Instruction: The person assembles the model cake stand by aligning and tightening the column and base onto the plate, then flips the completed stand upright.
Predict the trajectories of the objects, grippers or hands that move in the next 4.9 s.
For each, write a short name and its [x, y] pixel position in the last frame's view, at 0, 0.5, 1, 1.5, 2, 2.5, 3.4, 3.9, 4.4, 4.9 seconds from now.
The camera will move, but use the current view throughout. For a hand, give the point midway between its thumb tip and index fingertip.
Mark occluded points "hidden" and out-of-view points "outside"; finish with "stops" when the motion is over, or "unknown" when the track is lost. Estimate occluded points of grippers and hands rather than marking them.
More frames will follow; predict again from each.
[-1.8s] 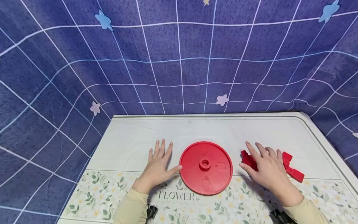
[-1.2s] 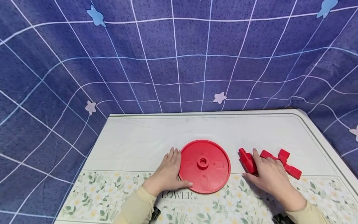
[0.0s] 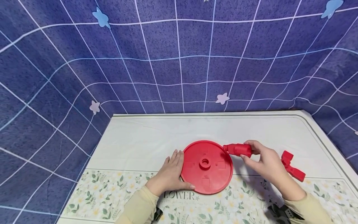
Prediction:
red plastic column: [238, 149] [217, 156] [211, 157] [205, 158] stops
right hand: [240, 151] [217, 154] [208, 154] [200, 154] [200, 157] [200, 152] [197, 156] [198, 157] [199, 150] [199, 154]

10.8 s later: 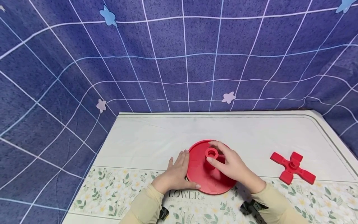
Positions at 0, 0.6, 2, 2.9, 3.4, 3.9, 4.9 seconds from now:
right hand: [204, 152] [204, 156] [205, 154] [205, 155] [206, 156] [207, 155] [297, 166]

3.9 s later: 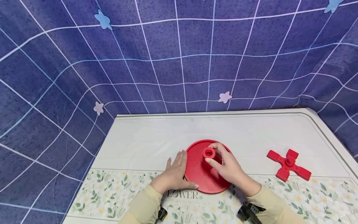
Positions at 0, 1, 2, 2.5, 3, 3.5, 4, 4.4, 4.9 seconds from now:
red cross-shaped base: [289, 164] [287, 163] [287, 158] [286, 151] [258, 150] [230, 149] [212, 146] [206, 145] [208, 148]
right hand: [203, 155] [292, 163] [300, 163] [288, 148] [259, 143] [226, 144] [202, 148] [195, 153] [190, 161]

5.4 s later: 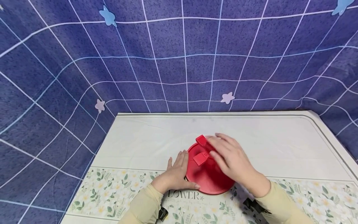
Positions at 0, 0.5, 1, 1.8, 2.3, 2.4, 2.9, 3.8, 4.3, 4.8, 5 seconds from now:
right hand: [205, 145] [223, 144] [223, 159] [220, 157] [225, 148] [226, 150] [221, 164] [223, 156] [226, 150] [220, 166] [214, 167]

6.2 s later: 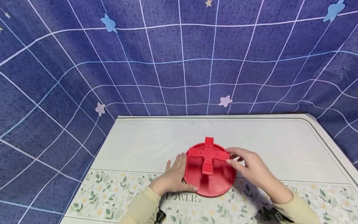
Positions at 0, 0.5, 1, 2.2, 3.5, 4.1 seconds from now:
right hand: [222, 156] [215, 167] [208, 169] [221, 160] [217, 167] [217, 167]

